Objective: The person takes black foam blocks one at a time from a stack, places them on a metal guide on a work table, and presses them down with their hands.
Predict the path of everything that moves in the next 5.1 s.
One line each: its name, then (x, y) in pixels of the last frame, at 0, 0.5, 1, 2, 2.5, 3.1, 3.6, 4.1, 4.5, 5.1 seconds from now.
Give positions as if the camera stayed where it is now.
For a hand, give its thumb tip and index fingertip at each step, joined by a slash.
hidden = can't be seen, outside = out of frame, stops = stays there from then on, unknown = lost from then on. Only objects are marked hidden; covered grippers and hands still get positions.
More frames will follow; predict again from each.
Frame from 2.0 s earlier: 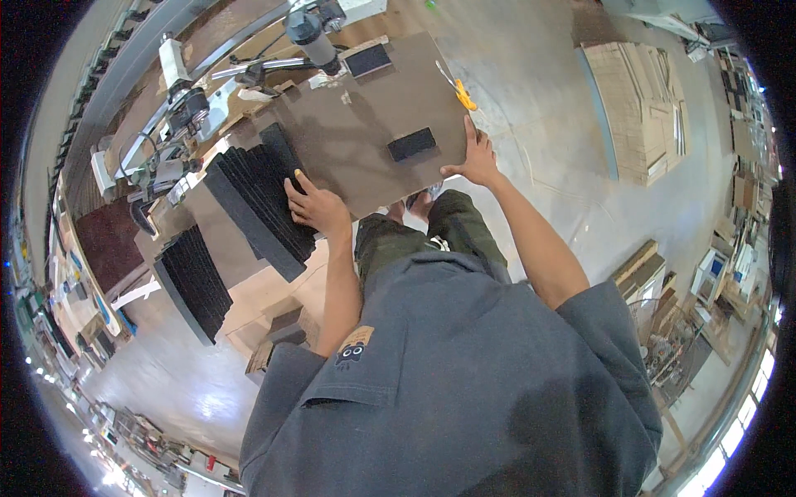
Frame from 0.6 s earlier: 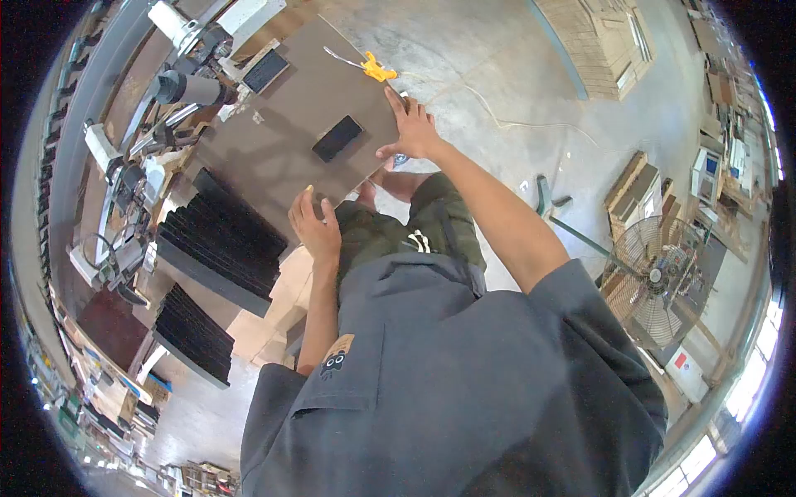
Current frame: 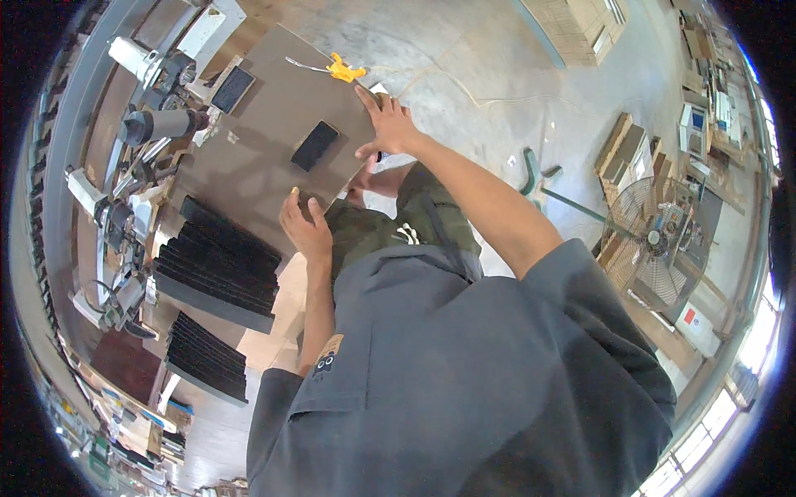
black foam strip: hidden hidden hidden hidden hidden hidden hidden (216, 280) (203, 317) (250, 158)
left hand: (312, 201)/(296, 188) (314, 200)/(299, 191) (315, 191)/(299, 180) (309, 186)/(295, 175) (313, 189)/(296, 179) (323, 188)/(300, 177) (272, 224)/(246, 219) (221, 283)/(204, 286) (215, 319)/(199, 324) (276, 162)/(247, 163)
right hand: (359, 158)/(358, 88) (357, 158)/(355, 89) (355, 155)/(354, 88) (354, 158)/(349, 89) (355, 162)/(354, 90) (357, 158)/(357, 89) (370, 151)/(370, 82) (371, 143)/(369, 76) (367, 149)/(367, 81) (366, 149)/(367, 82)

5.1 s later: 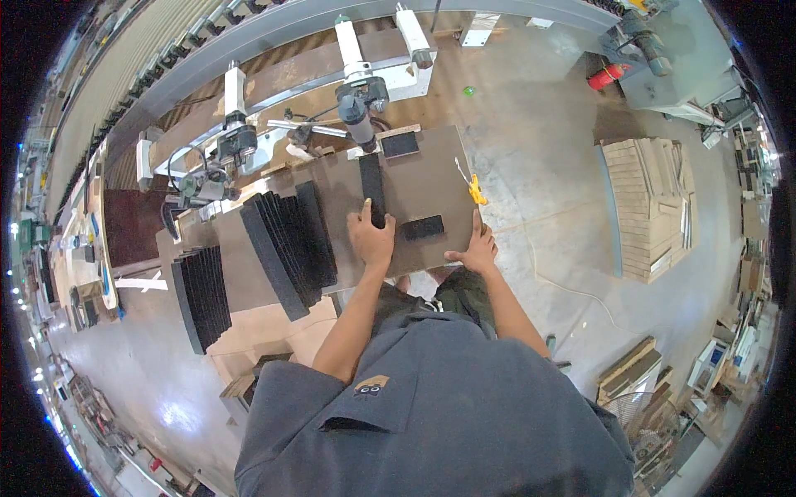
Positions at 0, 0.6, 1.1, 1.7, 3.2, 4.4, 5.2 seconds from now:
black foam strip: (373, 199) (377, 189) (379, 188) (380, 188) (389, 203) (377, 191) (378, 181)
left hand: (388, 216)/(368, 200) (391, 203)/(385, 186) (389, 204)/(387, 184) (389, 201)/(387, 180) (375, 205)/(395, 188) (392, 204)/(374, 183) (391, 197)/(380, 176)

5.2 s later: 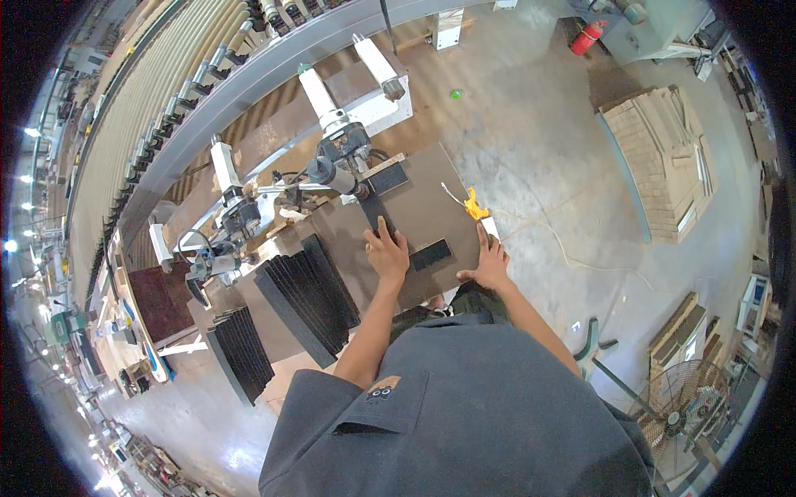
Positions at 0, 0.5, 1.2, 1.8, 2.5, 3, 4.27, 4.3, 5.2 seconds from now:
black foam strip: (379, 221) (378, 221) (384, 226) (372, 228) (326, 267) (320, 279) (323, 287) stops
stack of black foam strips: (240, 354) (240, 354) (240, 354) (240, 354) (240, 354) (240, 354) (256, 345) stops
left hand: (397, 233)/(380, 216) (395, 229)/(379, 213) (399, 233)/(379, 217) (390, 240)/(369, 224) (341, 278)/(328, 265) (339, 282)/(327, 269) (288, 363)/(279, 370) (289, 362)/(281, 370) (298, 357)/(287, 360)
right hand: (458, 277)/(481, 223) (457, 274)/(480, 220) (461, 276)/(481, 223) (461, 274)/(483, 221) (466, 272)/(485, 220) (471, 266)/(490, 214) stops

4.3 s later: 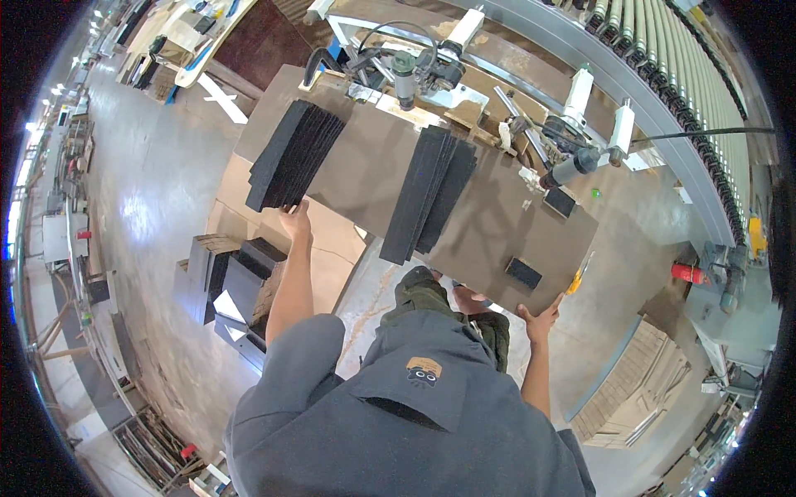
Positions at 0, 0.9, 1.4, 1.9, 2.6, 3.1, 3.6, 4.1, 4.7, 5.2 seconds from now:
black foam strip: hidden (284, 158) (302, 169) (306, 170) (315, 168) (313, 168) (319, 163) (436, 169) (518, 225) (518, 222)
stack of black foam strips: (295, 157) (302, 160) (322, 170) (326, 171) (337, 171) (337, 170) (345, 170) stops
left hand: (306, 201)/(289, 198) (321, 207)/(308, 198) (339, 230)/(327, 216) (293, 151)/(312, 159) (318, 151)/(327, 160) (321, 149)/(330, 160) (338, 176)/(310, 148) (450, 208)/(429, 161) (511, 240)/(504, 210) (484, 264)/(494, 234)

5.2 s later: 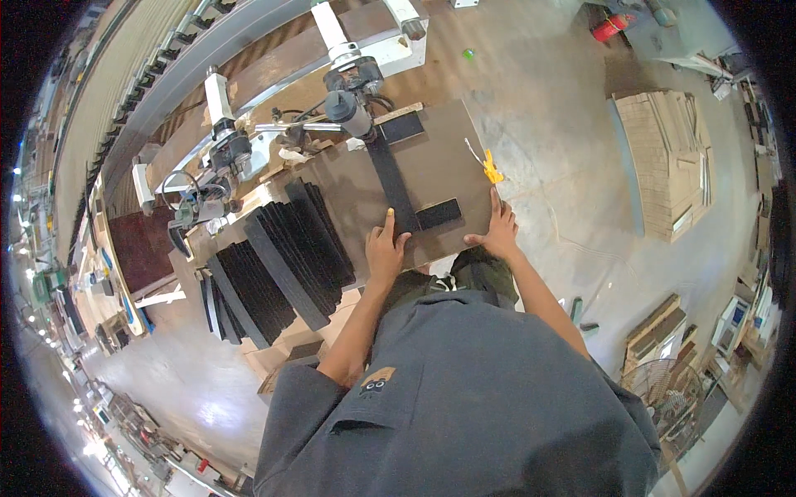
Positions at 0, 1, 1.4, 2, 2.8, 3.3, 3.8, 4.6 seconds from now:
left hand: (409, 235)/(389, 209) (410, 235)/(402, 215) (410, 232)/(400, 211) (410, 229)/(397, 207) (406, 230)/(393, 210) (405, 229)/(393, 208) (406, 232)/(392, 210) (377, 186)/(393, 178)

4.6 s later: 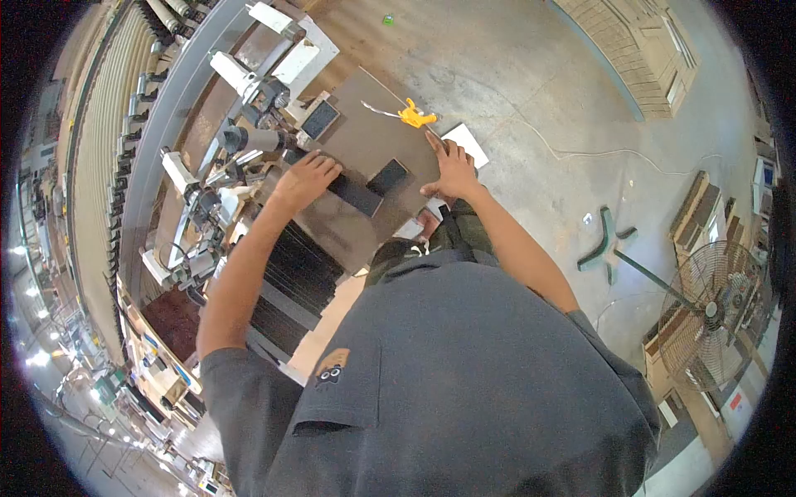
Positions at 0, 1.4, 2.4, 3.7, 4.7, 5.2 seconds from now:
black foam strip: (333, 183) (347, 183) (334, 170) (338, 174) (329, 165) (334, 168)
left hand: (322, 181)/(334, 167) (359, 189)/(341, 184) (340, 164)/(316, 178) (373, 204)/(347, 187) (357, 185)/(329, 175) (349, 166)/(321, 154)

